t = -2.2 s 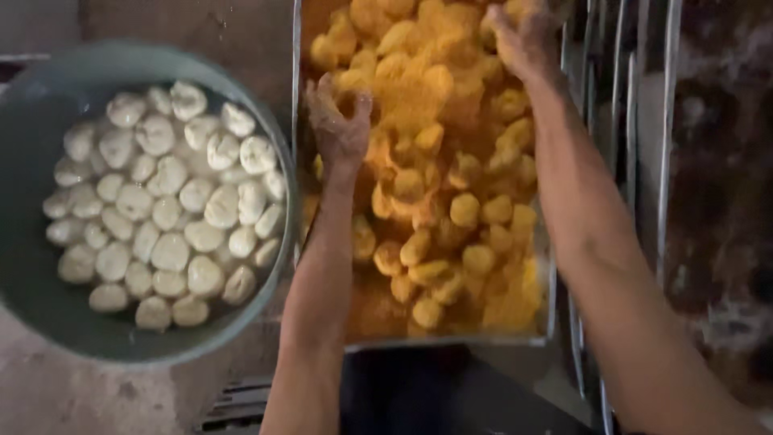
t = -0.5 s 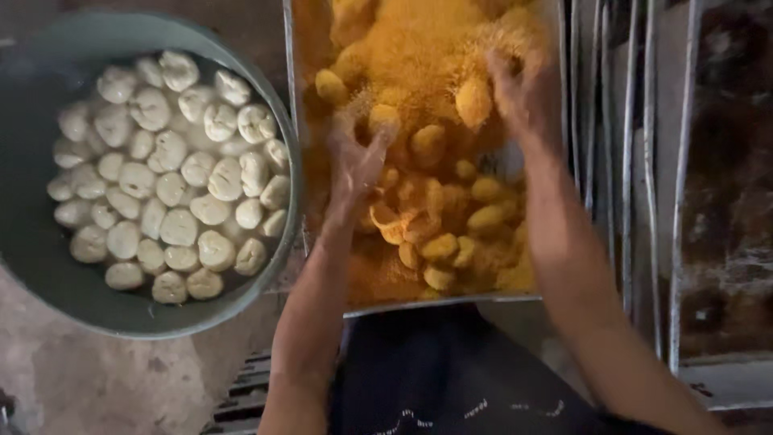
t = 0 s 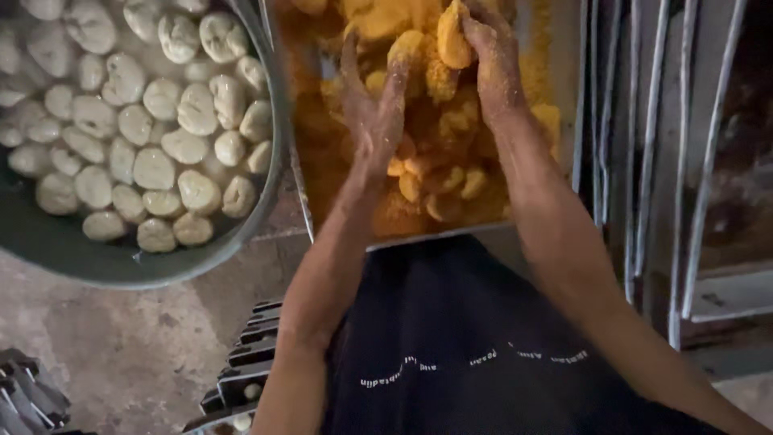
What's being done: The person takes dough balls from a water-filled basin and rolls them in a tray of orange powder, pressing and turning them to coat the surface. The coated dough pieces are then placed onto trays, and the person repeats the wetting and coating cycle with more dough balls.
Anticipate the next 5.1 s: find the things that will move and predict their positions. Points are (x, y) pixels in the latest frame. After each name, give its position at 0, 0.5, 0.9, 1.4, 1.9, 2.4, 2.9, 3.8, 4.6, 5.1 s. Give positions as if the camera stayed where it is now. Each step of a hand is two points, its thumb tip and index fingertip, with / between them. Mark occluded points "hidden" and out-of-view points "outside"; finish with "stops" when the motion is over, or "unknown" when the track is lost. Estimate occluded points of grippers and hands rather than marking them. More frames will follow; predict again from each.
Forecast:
bunch of orange coated dough balls: (429, 109) (432, 131) (437, 70) (446, 141) (446, 141) (411, 165) outside stops
left hand: (409, 67)/(351, 34) (426, 151)/(358, 110) (397, 80)/(366, 63) (388, 143)/(334, 110) (324, 108)/(341, 112) (370, 127)/(416, 117) (711, 88)/outside (359, 67)/(332, 47) (348, 89)/(368, 81) (460, 94)/(476, 59)
right hand: (466, 34)/(454, 4) (515, 109)/(553, 88) (550, 58)/(517, 20) (486, 160)/(491, 115) (493, 146)/(501, 103) (493, 139)/(507, 111) (703, 174)/(764, 139) (480, 111)/(495, 75) (403, 109)/(424, 63) (501, 139)/(534, 85)

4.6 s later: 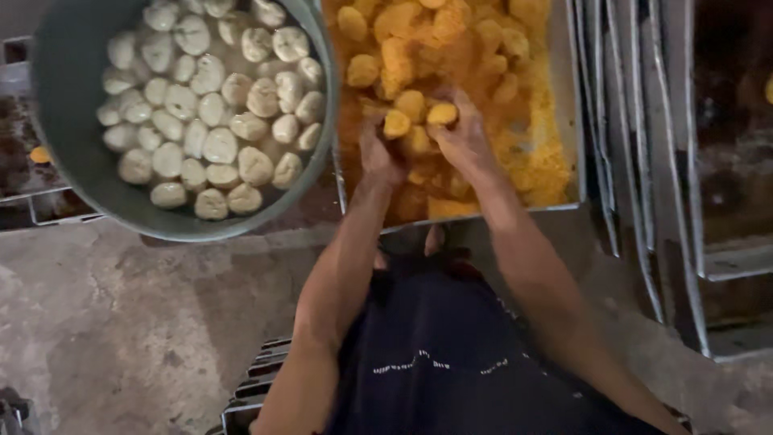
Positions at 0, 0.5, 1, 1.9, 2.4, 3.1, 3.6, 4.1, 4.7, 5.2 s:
stained metal baking tray: (733, 133) (733, 133) (733, 133) (733, 133) (733, 133) (733, 133) (733, 133) (733, 133) (733, 133) outside
left hand: (378, 107)/(395, 103) (477, 91)/(488, 69) (504, 71)/(498, 15) (468, 48)/(480, 31) (438, 84)/(475, 65) outside (430, 20)/outside (367, 16)/(409, 7) outside (685, 31)/(619, 15)
right hand: (426, 120)/(443, 83) (512, 130)/(537, 82) (579, 79)/(625, 39) (540, 90)/(556, 46) (507, 98)/(537, 48) (543, 45)/outside (495, 25)/(511, 0) outside outside (740, 246)/(731, 244)

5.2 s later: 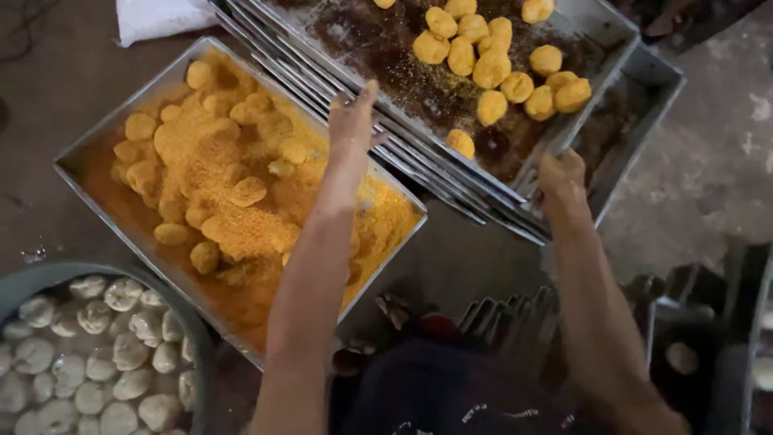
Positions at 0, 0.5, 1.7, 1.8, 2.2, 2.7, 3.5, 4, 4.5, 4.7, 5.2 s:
stained metal baking tray: (465, 54) (377, 43) outside outside outside outside outside outside stops
bunch of orange coated dough balls: (493, 60) hidden outside outside outside outside outside outside outside hidden hidden
left hand: (374, 78)/(341, 89) (390, 48)/(381, 55) outside outside outside outside outside outside (331, 292)/(302, 264) (305, 251)/(258, 248) (276, 235)/(254, 233)
right hand: (541, 148)/(539, 150) (466, 80)/(462, 76) outside outside outside outside outside (373, 364)/(392, 323) (332, 163)/(345, 154) (310, 122)/(313, 106) (315, 246)/(292, 227)

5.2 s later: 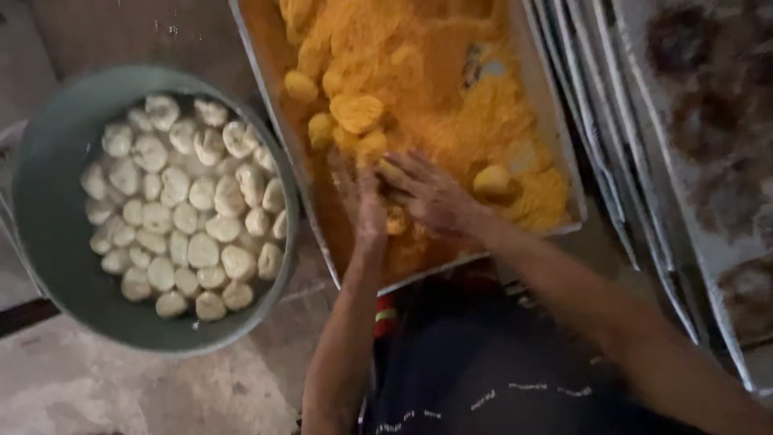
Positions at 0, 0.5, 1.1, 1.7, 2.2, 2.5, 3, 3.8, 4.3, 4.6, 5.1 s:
bunch of orange coated dough balls: hidden (412, 154) (419, 145) (435, 162) (623, 160) outside (753, 145) stops
left hand: (368, 168)/(349, 147) (418, 181)/(381, 147) (391, 170)/(354, 149) (356, 152)/(390, 138) (434, 157)/(444, 118) (481, 142)/(460, 82) (326, 130)/(316, 114) (321, 163)/(349, 137) (364, 172)/(394, 153) outside (398, 190)/(383, 163)
right hand: (398, 196)/(386, 168) (492, 164)/(499, 130) (479, 154)/(468, 121) (470, 173)/(478, 125) (525, 152)/(505, 106) outside/(769, 68) outside (333, 67)/(331, 34) (424, 139)/(441, 100) (743, 123)/(768, 92) (440, 225)/(449, 195)

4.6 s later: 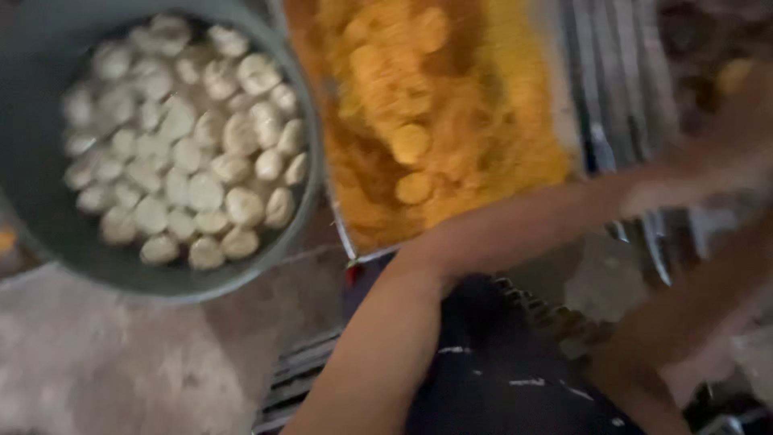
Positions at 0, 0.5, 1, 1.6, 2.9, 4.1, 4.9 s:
left hand: outside/(767, 101) (413, 156)/(401, 127) (408, 207)/(399, 167) (377, 134)/(413, 114) (635, 157)/(626, 88) outside outside
right hand: (753, 92)/(769, 69) (449, 196)/(458, 168) (436, 160)/(433, 119) (481, 131)/(491, 109) (694, 118)/(678, 83) outside outside

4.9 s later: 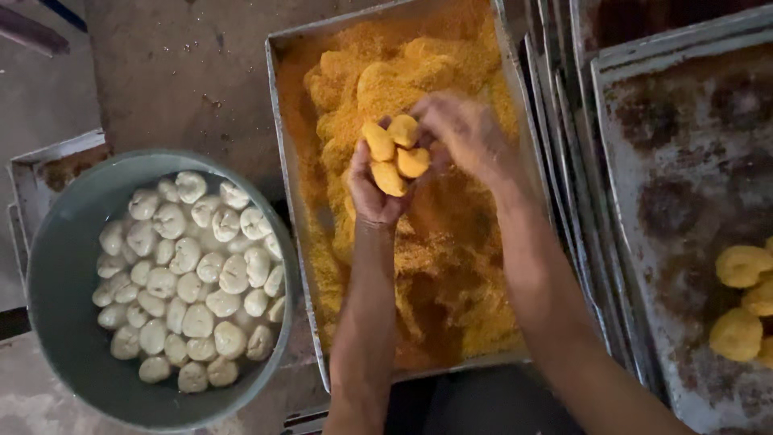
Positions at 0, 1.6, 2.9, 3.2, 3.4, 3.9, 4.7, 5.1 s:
stained metal baking tray: (700, 224) (717, 231) (184, 301) (10, 291) outside (70, 228) (61, 230) (61, 230)
bunch of orange coated dough balls: (746, 302) (746, 302) (19, 276) outside outside (62, 220) (76, 221) (76, 221)
left hand: (363, 138)/(392, 118) (599, 256)/(587, 231) outside outside outside (63, 279)/(60, 271) (63, 327)/(70, 314) (49, 348)/(44, 325)
right hand: (429, 116)/(422, 115) outside outside (135, 378)/(161, 322) (91, 309)/(104, 259) (126, 227)/(129, 207) (8, 409)/(1, 392) (355, 394)/(369, 377)

